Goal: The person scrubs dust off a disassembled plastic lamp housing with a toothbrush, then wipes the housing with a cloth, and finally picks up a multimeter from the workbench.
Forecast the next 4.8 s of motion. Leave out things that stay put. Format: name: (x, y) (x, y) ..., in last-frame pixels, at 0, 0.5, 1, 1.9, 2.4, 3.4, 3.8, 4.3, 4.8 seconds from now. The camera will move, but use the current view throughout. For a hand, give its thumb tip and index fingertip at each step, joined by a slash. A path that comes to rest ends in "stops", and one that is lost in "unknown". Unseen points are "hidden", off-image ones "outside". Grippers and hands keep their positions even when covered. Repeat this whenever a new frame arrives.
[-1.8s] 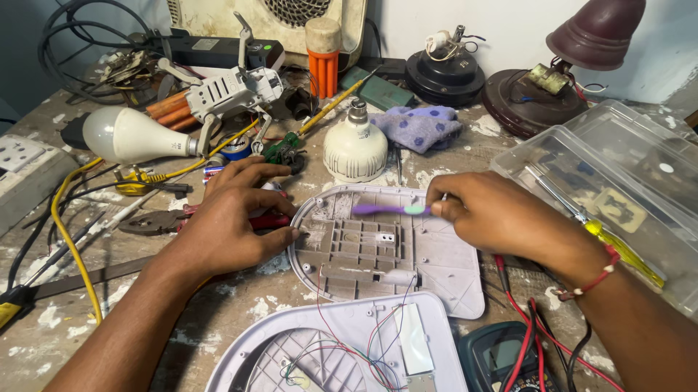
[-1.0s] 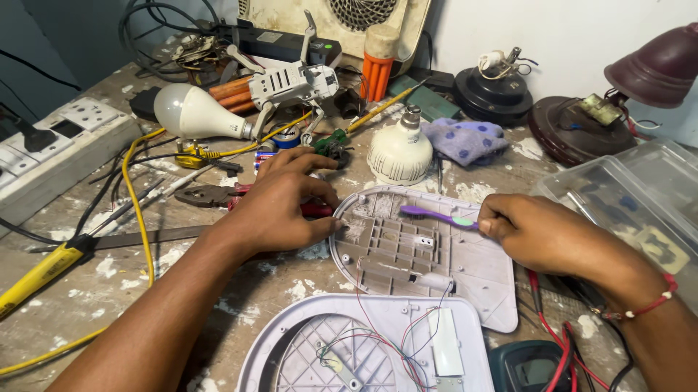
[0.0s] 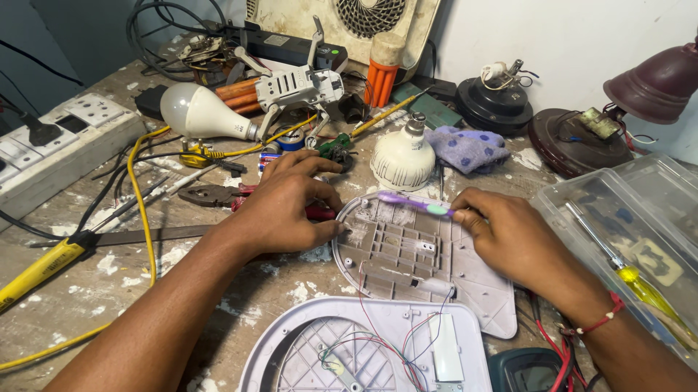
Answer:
purple and green toothbrush: (428, 207) (437, 201) (453, 212) (452, 215) (449, 205) (445, 208) (446, 198) (461, 211) (461, 226)
right hand: (457, 216)/(457, 211) (468, 208)/(470, 196) (484, 218)/(493, 214) (483, 223)/(491, 218) (480, 211)/(489, 204) (476, 213)/(482, 206) (477, 204)/(485, 196) (489, 213)/(501, 209) (489, 232)/(500, 231)

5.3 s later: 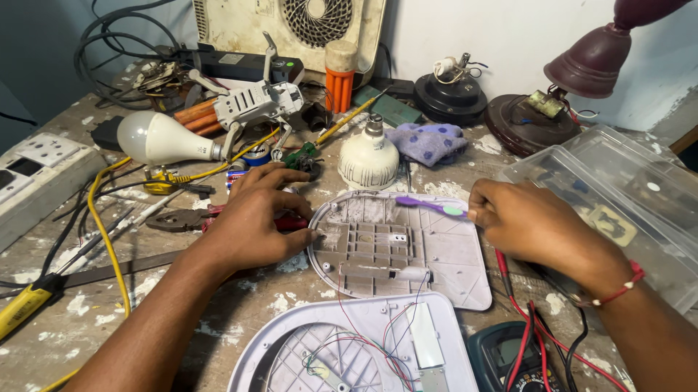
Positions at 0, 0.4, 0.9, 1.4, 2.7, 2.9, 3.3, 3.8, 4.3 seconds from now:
purple and green toothbrush: (443, 208) (438, 205) (449, 223) (416, 224) (421, 246) (407, 244) (404, 264) (398, 253) (401, 237)
right hand: (469, 218)/(476, 211) (463, 215)/(475, 209) (473, 226)/(489, 223) (441, 227)/(446, 217) (446, 241)/(449, 241) (437, 244)/(437, 237) (435, 260)/(433, 253) (439, 245)/(428, 237) (448, 232)/(429, 221)

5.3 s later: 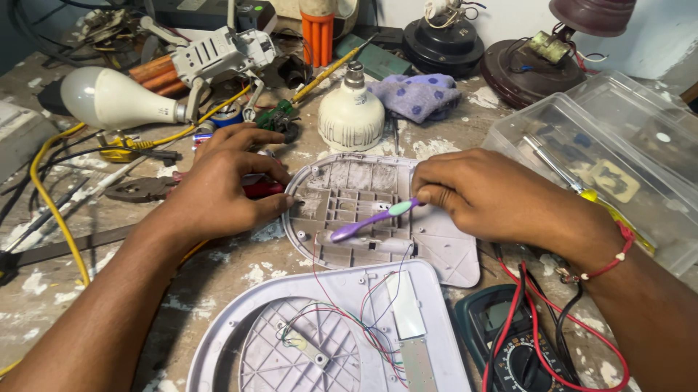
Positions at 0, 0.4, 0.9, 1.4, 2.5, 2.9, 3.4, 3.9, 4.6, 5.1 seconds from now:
purple and green toothbrush: (389, 212) (394, 210) (385, 201) (377, 211) (370, 214) (370, 204) (367, 201) (365, 201) (361, 214) (362, 204)
left hand: (285, 207)/(282, 185) (286, 204)/(286, 182) (283, 201)/(282, 179) (272, 203)/(272, 177) (256, 207)/(260, 180) (260, 205)/(263, 178) (268, 205)/(268, 179) (272, 204)/(270, 180) stops
right hand: (428, 199)/(422, 191) (416, 214)/(423, 195) (408, 205)/(411, 186) (399, 211)/(411, 196) (397, 215)/(403, 204) (393, 204)/(401, 190) (389, 203)/(399, 191) (387, 202)/(394, 188) (384, 213)/(391, 196) (382, 208)/(393, 194)

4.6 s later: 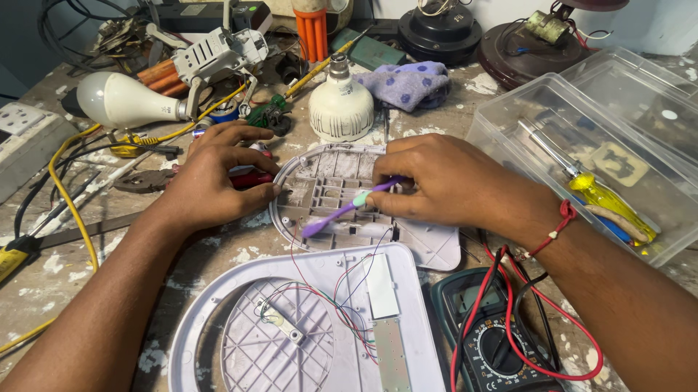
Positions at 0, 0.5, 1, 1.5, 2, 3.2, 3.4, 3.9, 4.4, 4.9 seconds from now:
purple and green toothbrush: (354, 204) (355, 194) (370, 190) (389, 193) (389, 194) (418, 206) (393, 209) (376, 211) (380, 212) (384, 225)
right hand: (376, 203)/(385, 186) (374, 197)/(388, 183) (393, 191)/(404, 176) (408, 195)/(420, 187) (408, 197)/(412, 189) (445, 211)/(457, 208) (416, 216)/(422, 205) (400, 222)/(402, 209) (407, 220)/(411, 205) (409, 236)/(412, 220)

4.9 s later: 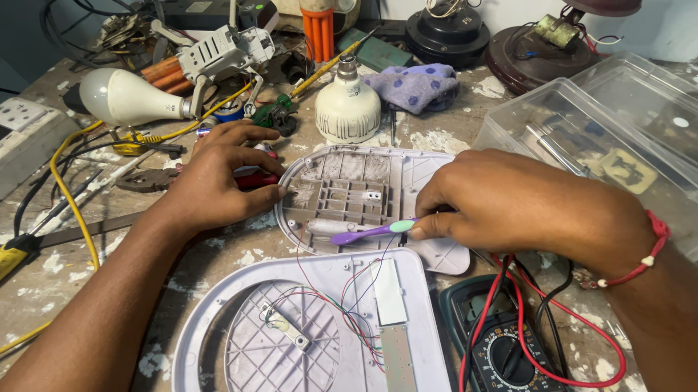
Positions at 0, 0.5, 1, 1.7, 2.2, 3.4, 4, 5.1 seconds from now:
purple and green toothbrush: (389, 229) (390, 232) (410, 230) (398, 200) (393, 204) (400, 199) (397, 201) (380, 188)
right hand: (415, 240)/(417, 224) (414, 243)/(416, 228) (433, 238)/(445, 228) (431, 205)/(430, 196) (427, 214)/(443, 214) (429, 210)/(434, 203) (429, 211)/(442, 206) (391, 196)/(412, 191)

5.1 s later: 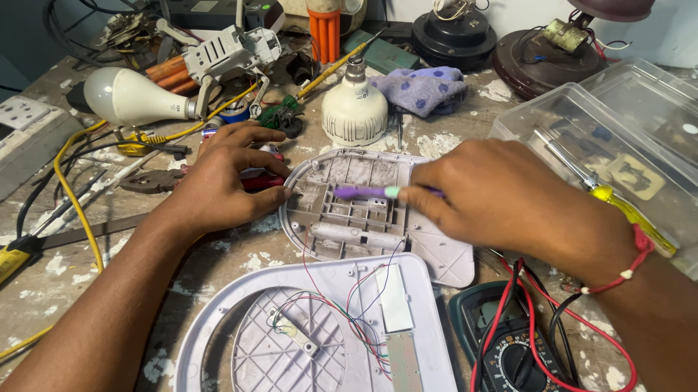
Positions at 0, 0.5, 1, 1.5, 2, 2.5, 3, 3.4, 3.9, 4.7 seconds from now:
purple and green toothbrush: (386, 192) (387, 193) (384, 189) (385, 173) (387, 188) (430, 173) (435, 164) (415, 177) (405, 178) (407, 177)
left hand: (281, 197)/(284, 177) (283, 197)/(285, 176) (283, 199)/(283, 176) (283, 198)/(283, 176) (282, 198)/(284, 177) (294, 192)/(295, 171) (304, 180)/(304, 163) (290, 192)/(292, 171) (279, 198)/(279, 175) (288, 195)/(288, 174)
right hand: (397, 200)/(418, 194) (404, 203)/(426, 196) (404, 197)/(423, 188) (405, 181)/(429, 182) (401, 194)/(423, 191) (459, 179)/(476, 172) (450, 168)/(464, 164) (434, 183)/(445, 169) (422, 180)/(427, 164) (429, 181)/(429, 168)

